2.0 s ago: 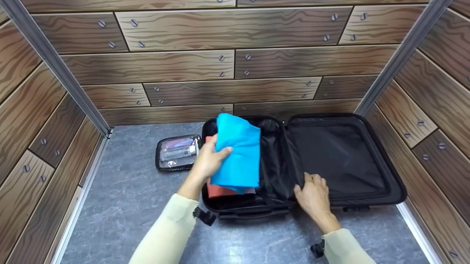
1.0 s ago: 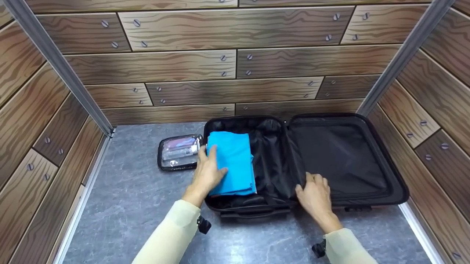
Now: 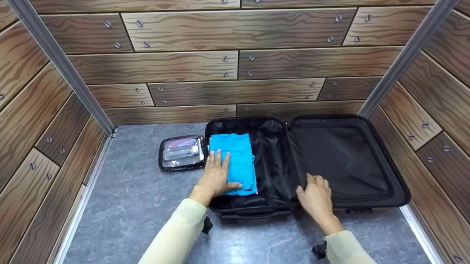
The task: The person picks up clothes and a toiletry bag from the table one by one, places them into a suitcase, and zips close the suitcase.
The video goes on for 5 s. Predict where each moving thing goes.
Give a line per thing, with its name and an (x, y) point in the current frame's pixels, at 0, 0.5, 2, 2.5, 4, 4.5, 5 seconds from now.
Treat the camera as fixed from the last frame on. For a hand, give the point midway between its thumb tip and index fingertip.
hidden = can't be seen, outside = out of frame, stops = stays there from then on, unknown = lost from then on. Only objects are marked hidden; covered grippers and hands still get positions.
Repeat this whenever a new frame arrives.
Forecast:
clear toiletry bag with black trim: (182, 153) (182, 153) (182, 153) (182, 155) (181, 187) (180, 187) (179, 191)
left hand: (243, 171) (237, 170) (183, 171) (185, 178) (182, 186) (179, 180) (179, 184)

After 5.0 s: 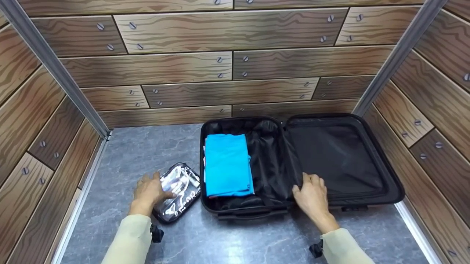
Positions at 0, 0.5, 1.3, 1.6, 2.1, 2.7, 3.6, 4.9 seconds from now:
clear toiletry bag with black trim: (175, 193) (175, 194) (172, 187) (169, 170) (190, 156) (237, 157) (264, 155) (267, 167)
left hand: (176, 186) (175, 197) (177, 187) (171, 172) (187, 163) (233, 161) (261, 161) (267, 170)

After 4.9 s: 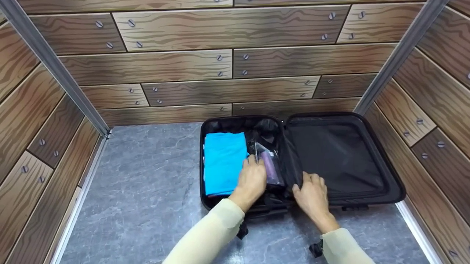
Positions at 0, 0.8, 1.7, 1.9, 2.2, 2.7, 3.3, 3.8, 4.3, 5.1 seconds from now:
left hand: (267, 169) (268, 182) (261, 180) (253, 180) (236, 179) (215, 179) (209, 188) stops
right hand: (305, 179) (305, 180) (304, 180) (305, 180) (305, 180) (305, 180) (312, 181) (332, 189) (358, 194) unknown

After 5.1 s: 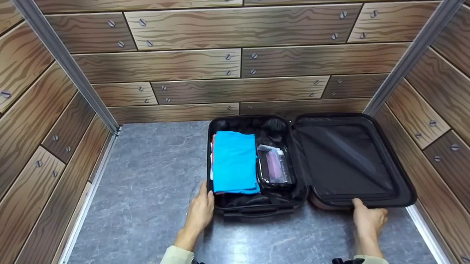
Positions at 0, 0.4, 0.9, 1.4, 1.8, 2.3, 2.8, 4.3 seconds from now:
rose-gold suitcase with black lining: (301, 163) (301, 163) (302, 162) (303, 161) (304, 160) (304, 155) (303, 151) (286, 145)

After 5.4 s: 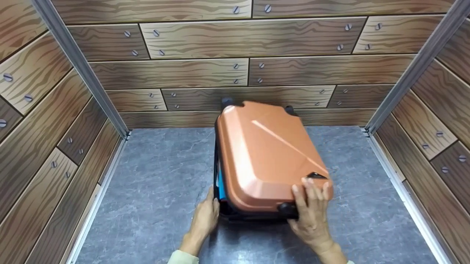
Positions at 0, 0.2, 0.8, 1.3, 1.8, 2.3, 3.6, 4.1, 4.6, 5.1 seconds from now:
left hand: (222, 194) (222, 194) (222, 194) (222, 192) (221, 189) (236, 204) (229, 194) (234, 194) stops
right hand: (294, 198) (289, 202) (286, 207) (282, 211) (302, 200) (327, 185) (317, 186) (322, 188) (318, 192) (320, 194)

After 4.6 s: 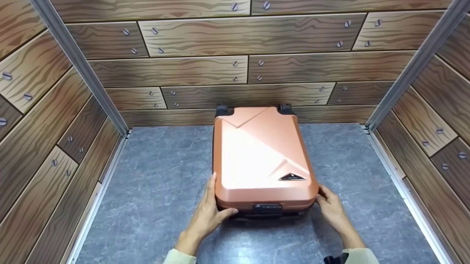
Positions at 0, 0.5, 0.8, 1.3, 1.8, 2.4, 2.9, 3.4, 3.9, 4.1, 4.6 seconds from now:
right hand: (318, 190) (320, 191) (322, 193) (322, 196) (322, 202) (319, 199) (320, 199) (321, 202) stops

